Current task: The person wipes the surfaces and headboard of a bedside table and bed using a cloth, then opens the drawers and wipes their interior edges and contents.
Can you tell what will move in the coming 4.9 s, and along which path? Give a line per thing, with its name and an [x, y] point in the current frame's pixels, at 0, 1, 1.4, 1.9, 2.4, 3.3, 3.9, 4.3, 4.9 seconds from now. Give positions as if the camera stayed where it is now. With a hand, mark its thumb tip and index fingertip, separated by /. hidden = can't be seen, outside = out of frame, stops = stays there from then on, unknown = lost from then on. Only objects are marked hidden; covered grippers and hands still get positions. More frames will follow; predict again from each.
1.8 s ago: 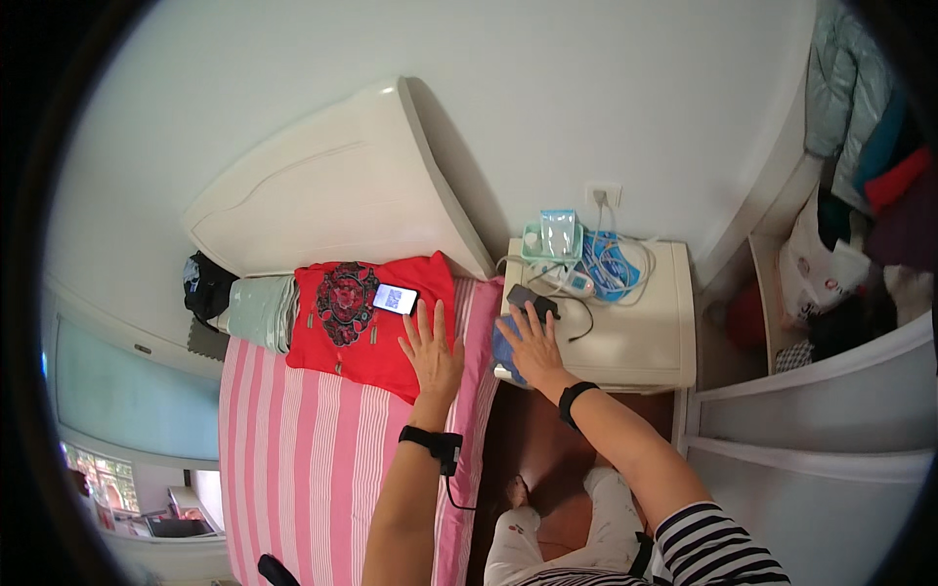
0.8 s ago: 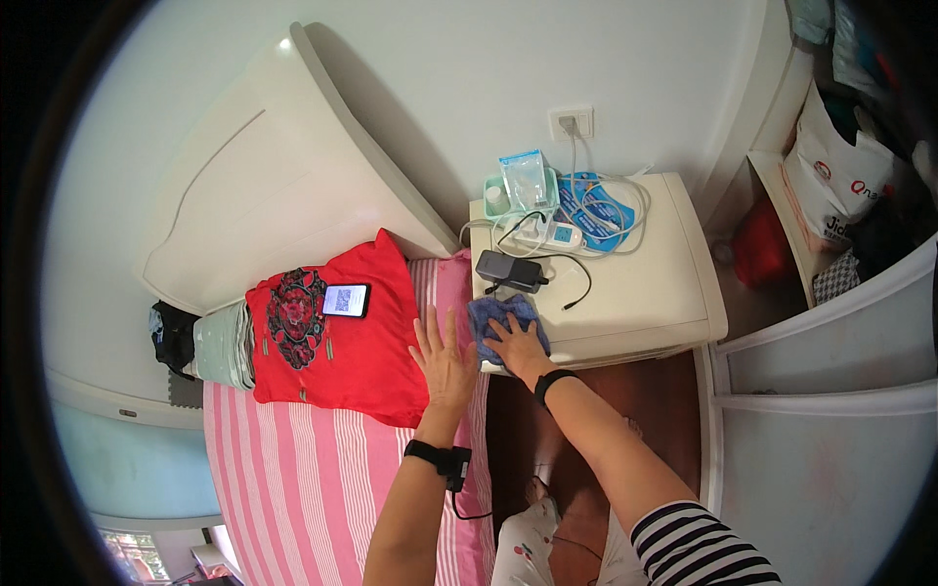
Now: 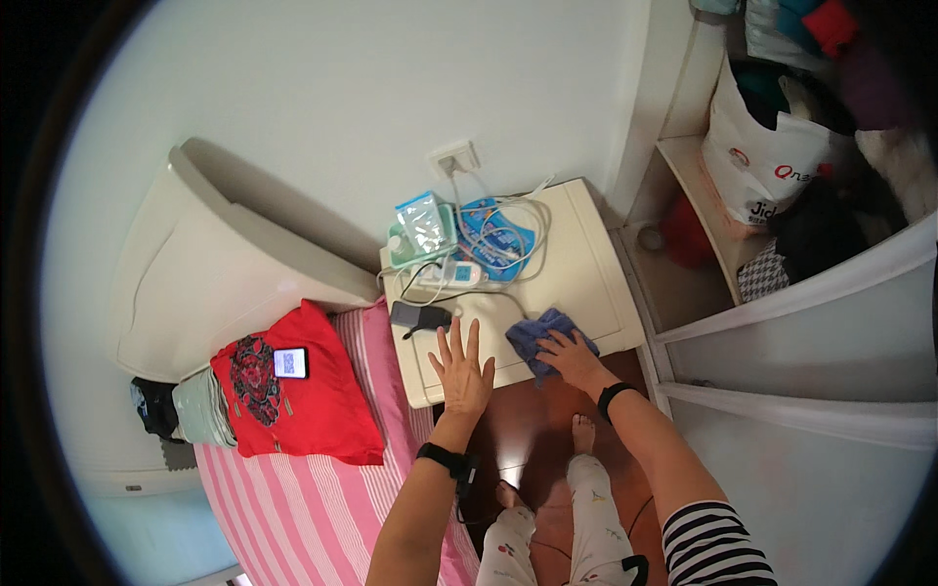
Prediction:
blue cleaning cloth: [550, 341] [574, 204] [591, 253] [615, 314] [527, 352] [486, 366] [620, 312] [630, 348] [467, 391]
left hand: [489, 362]/[474, 321] [526, 299]/[514, 257] [533, 312]/[525, 268] [502, 356]/[494, 312] [437, 396]/[420, 357] [436, 404]/[419, 367] unknown
right hand: [560, 367]/[540, 357] [574, 225]/[559, 214] [594, 279]/[578, 261] [608, 344]/[599, 318] [530, 381]/[515, 360] [491, 386]/[477, 380] [615, 344]/[602, 335] [629, 353]/[648, 342] [478, 386]/[480, 380]

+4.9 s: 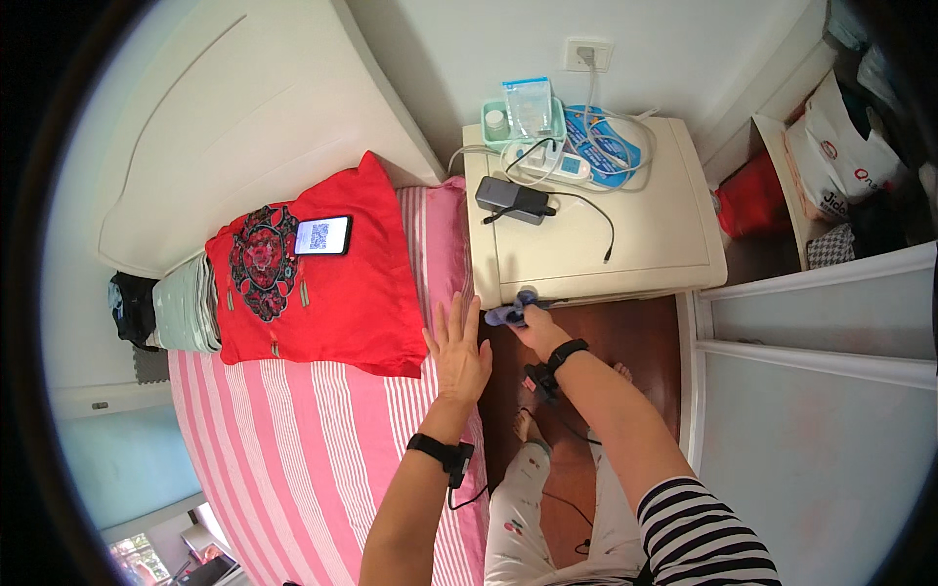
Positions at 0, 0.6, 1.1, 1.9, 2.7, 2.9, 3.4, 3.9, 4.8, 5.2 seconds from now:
blue cleaning cloth: [513, 309] [586, 308] [643, 303] [500, 325] [626, 306] [631, 304] [597, 304] [486, 329] [485, 321] [407, 258]
left hand: [484, 343]/[475, 295] [508, 353]/[505, 311] [547, 360]/[552, 322] [496, 386]/[494, 353] [539, 369]/[544, 337] [548, 370]/[554, 337] [516, 383]/[513, 341] [453, 402]/[435, 360] [411, 399]/[387, 354] [325, 368]/[286, 308]
right hand: [526, 305]/[527, 300] [594, 300]/[594, 297] [643, 302]/[643, 296] [510, 319]/[509, 314] [632, 302]/[630, 297] [637, 299]/[635, 292] [606, 299]/[603, 289] [487, 324]/[472, 316] [508, 333]/[492, 330] [445, 267]/[403, 257]

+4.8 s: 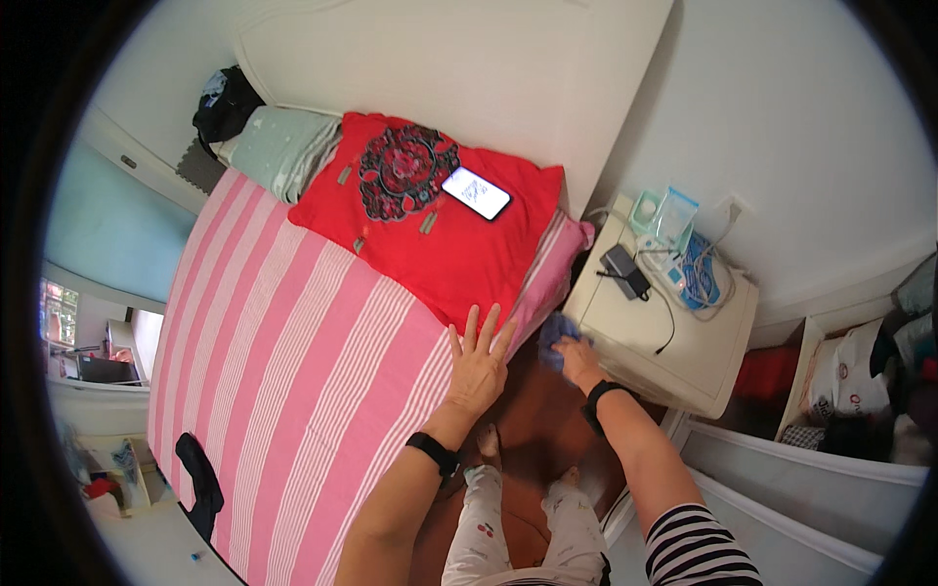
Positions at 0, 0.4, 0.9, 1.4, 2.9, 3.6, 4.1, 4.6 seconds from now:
blue cleaning cloth: [555, 340] [575, 267] outside [629, 110] outside outside [449, 22] [589, 54]
left hand: [495, 362]/[510, 319] [488, 301]/[512, 243] [575, 148]/[606, 83] [579, 126]/[595, 80] [431, 68]/[451, 23] [391, 90]/[397, 49] [448, 73]/[466, 27] [521, 86]/[554, 42]
right hand: [566, 360]/[555, 350] [595, 293]/[572, 265] [684, 24]/outside [625, 147]/[624, 103] outside [360, 6]/outside [467, 43]/[467, 42] [602, 84]/[593, 82]

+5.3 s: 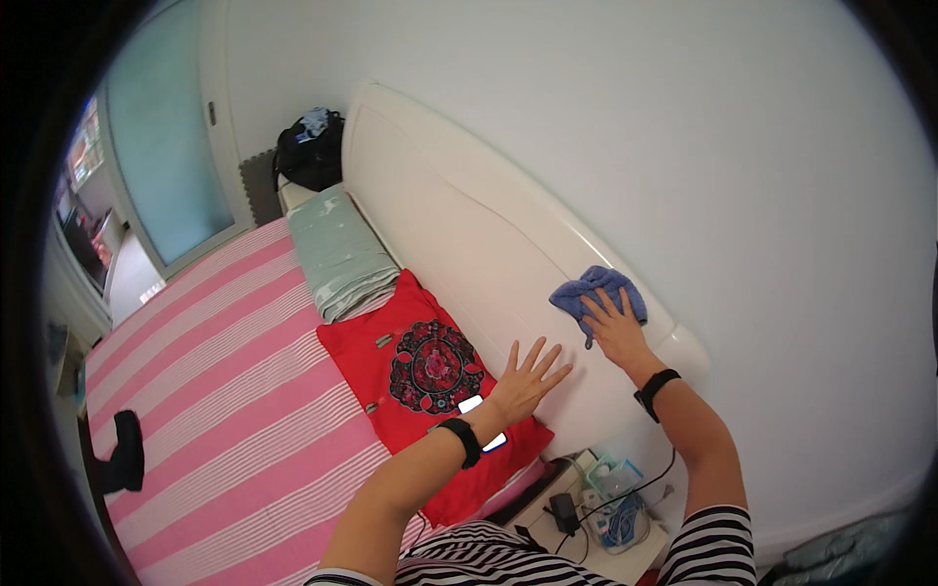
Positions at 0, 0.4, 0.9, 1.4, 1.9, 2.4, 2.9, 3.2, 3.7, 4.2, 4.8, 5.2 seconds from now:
blue cleaning cloth: [598, 297] [513, 224] [482, 299] [565, 400] [522, 356] [479, 340] [544, 399] [583, 393] [669, 341] [687, 326] [634, 423] [562, 457]
left hand: [534, 387]/[570, 364] [484, 359]/[507, 330] [469, 383]/[489, 350] [518, 425]/[537, 403] [506, 426]/[525, 406] [484, 416]/[500, 396] [509, 433]/[529, 416] [536, 432]/[560, 411] [572, 417]/[604, 399] [572, 419]/[611, 396] [562, 435]/[597, 418] [526, 446]/[556, 428]
right hand: [593, 333]/[586, 318] [512, 253]/[509, 243] [490, 325]/[488, 319] [569, 425]/[566, 420] [526, 380]/[528, 374] [486, 361]/[486, 353] [552, 423]/[549, 414] [581, 420]/[579, 412] [650, 373]/[649, 358] [665, 348]/[674, 321] [614, 424]/[631, 419] [557, 446]/[566, 447]

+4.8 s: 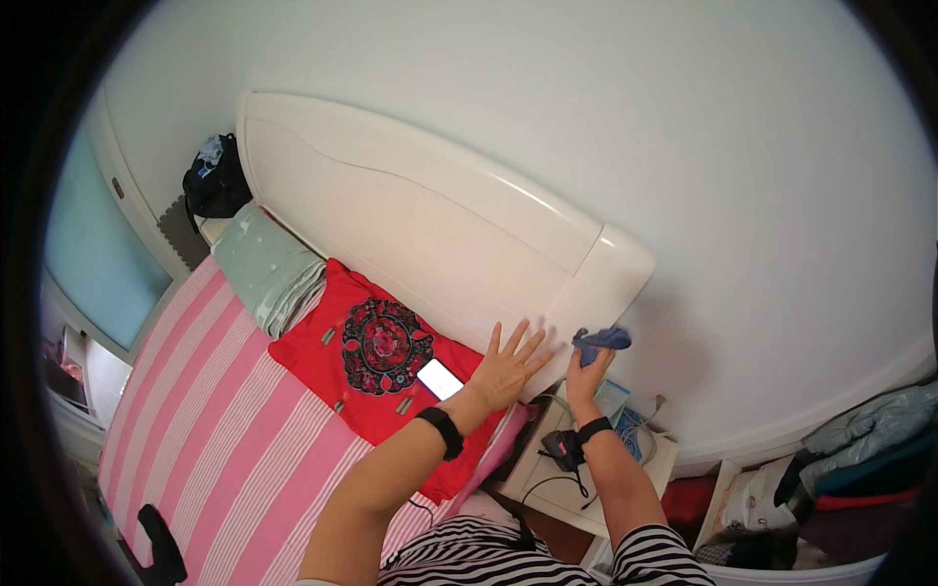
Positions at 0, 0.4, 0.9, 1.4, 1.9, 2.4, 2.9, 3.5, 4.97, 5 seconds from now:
blue cleaning cloth: [599, 343] [542, 395] [545, 338] [583, 189] [461, 152] [366, 118] [345, 181] [427, 282] [546, 343] [545, 346]
left hand: [522, 377]/[552, 349] [492, 397]/[516, 370] [491, 387]/[516, 359] [480, 345]/[509, 312] [422, 312]/[440, 277] [374, 317]/[375, 280] [361, 324]/[360, 287] [380, 353]/[384, 315] [425, 473]/[418, 441] [427, 477]/[419, 445]
right hand: [578, 350]/[595, 340] [534, 386]/[544, 384] [568, 348]/[545, 339] [577, 223]/[584, 184] [463, 183]/[445, 153] [367, 144]/[354, 122] [353, 203]/[351, 197] [440, 303]/[439, 299] [552, 360]/[549, 357] [551, 363]/[550, 359]

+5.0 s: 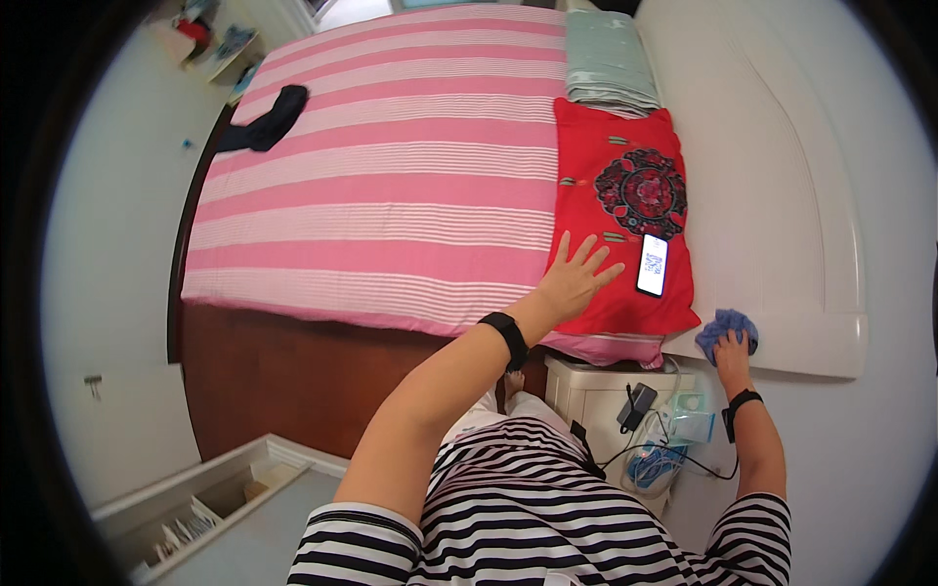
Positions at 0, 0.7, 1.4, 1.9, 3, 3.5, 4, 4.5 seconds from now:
blue cleaning cloth: [727, 333] [673, 338] [267, 331] [190, 334] [160, 298] [173, 285] [199, 296] [220, 264]
left hand: [587, 286]/[618, 260] [437, 322]/[445, 289] [241, 396]/[217, 375] [180, 399]/[163, 386] [138, 326]/[133, 311] [142, 299]/[141, 285] [160, 295]/[163, 280] [170, 289]/[172, 274]
right hand: [717, 346]/[717, 344] [684, 332]/[687, 326] [278, 315]/[272, 324] [193, 335]/[188, 330] [159, 297]/[161, 289] [171, 287]/[175, 279] [196, 305]/[197, 302] [214, 274]/[221, 272]

